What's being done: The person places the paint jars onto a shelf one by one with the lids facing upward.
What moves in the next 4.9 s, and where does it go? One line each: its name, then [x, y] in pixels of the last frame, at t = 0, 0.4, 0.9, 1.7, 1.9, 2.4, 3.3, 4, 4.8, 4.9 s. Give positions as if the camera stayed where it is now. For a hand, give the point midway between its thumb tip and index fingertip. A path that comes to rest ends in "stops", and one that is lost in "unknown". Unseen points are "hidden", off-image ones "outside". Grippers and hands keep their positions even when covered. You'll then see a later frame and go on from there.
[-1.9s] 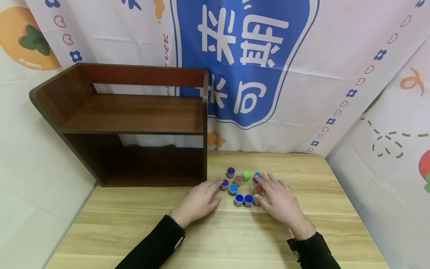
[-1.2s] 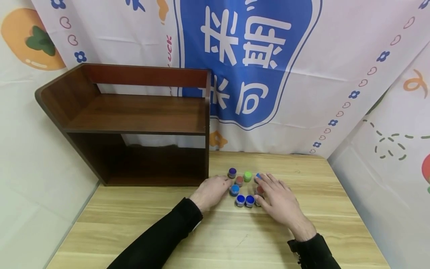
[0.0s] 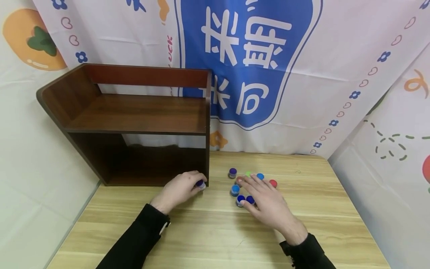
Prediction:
purple-lidded paint jar: [200, 185] [186, 178] [167, 173] [148, 157] [142, 152] [132, 132] [134, 120] stops
left hand: [199, 185] [184, 177] [165, 172] [147, 157] [141, 152] [130, 132] [130, 118] [132, 116] [140, 125] [144, 129]

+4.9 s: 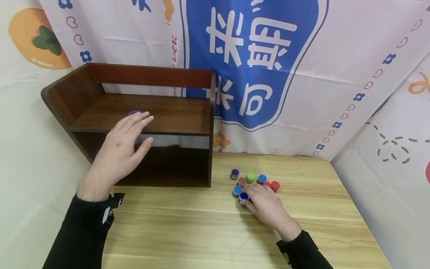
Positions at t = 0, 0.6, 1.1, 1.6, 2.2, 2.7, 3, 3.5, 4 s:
dark blue-lidded paint jar: [243, 198] [238, 190] [233, 183] [228, 178] [226, 181] [224, 178] [217, 171] [196, 158] [174, 149]
left hand: [148, 129] [168, 148] [190, 161] [209, 175] [220, 183] [218, 180] [211, 173] [191, 160] [168, 151]
right hand: [236, 196] [230, 187] [226, 179] [223, 175] [220, 178] [219, 177] [219, 176] [217, 180] [210, 187]

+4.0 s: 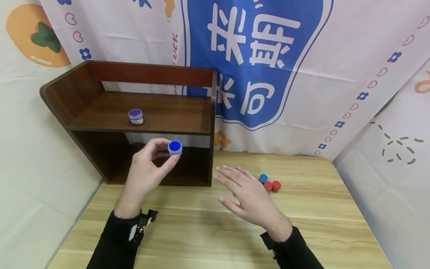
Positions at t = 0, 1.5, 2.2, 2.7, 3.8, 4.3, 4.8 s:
dark blue-lidded paint jar: [175, 148] [115, 115] [118, 116] [120, 120] stops
left hand: [169, 150] [109, 117] [112, 115] [108, 113] [109, 123] [108, 126] [112, 129]
right hand: [211, 187] [205, 194] [206, 194] [214, 188] [240, 177] [245, 194] [245, 201]

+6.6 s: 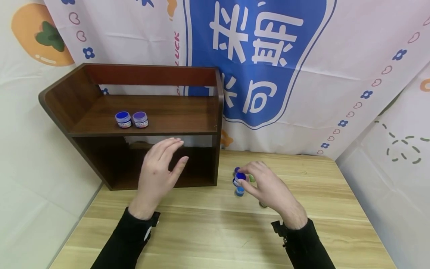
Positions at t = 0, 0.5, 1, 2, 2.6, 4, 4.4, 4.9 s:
dark blue-lidded paint jar: [239, 179] [238, 178] [234, 181] [225, 181] [205, 165] [126, 134] [111, 129] [108, 125]
left hand: [180, 150] [202, 165] [218, 180] [220, 183] [200, 166] [123, 133] [106, 129] [102, 125]
right hand: [232, 178] [231, 176] [228, 179] [220, 182] [216, 185] [214, 187] stops

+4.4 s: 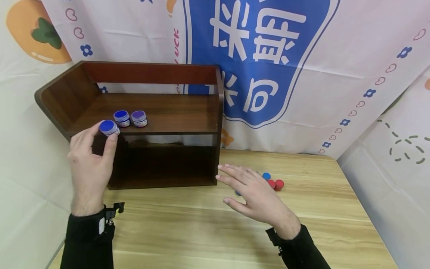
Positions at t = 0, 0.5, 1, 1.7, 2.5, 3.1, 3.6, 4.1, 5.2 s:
dark blue-lidded paint jar: [110, 129] [107, 124] [106, 122] stops
dark brown-lidded paint jar: [265, 202] [265, 202] [265, 202] [265, 202] [265, 202] [265, 202] [267, 201] [260, 200] [241, 201]
left hand: [104, 128] [100, 125] [100, 125] [113, 126] [189, 159] [214, 187] [219, 201] [223, 202] [231, 201]
right hand: [214, 188] [214, 189] [213, 190] [223, 181] [247, 183] [257, 199] [258, 201] [252, 200] [237, 198]

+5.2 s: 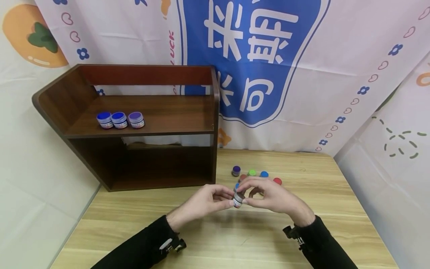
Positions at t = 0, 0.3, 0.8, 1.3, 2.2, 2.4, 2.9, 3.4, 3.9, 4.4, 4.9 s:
dark brown-lidded paint jar: [238, 199] [235, 198] [225, 186] [205, 152] [188, 110] [190, 112] stops
left hand: [229, 200] [228, 199] [218, 186] [197, 154] [180, 114] [182, 115] [183, 115] [181, 112] [174, 115] [179, 131] [185, 144]
right hand: [234, 196] [232, 195] [235, 190] [236, 189] [237, 189] [237, 189] [239, 188] [239, 186] [247, 181] [253, 186] [255, 189]

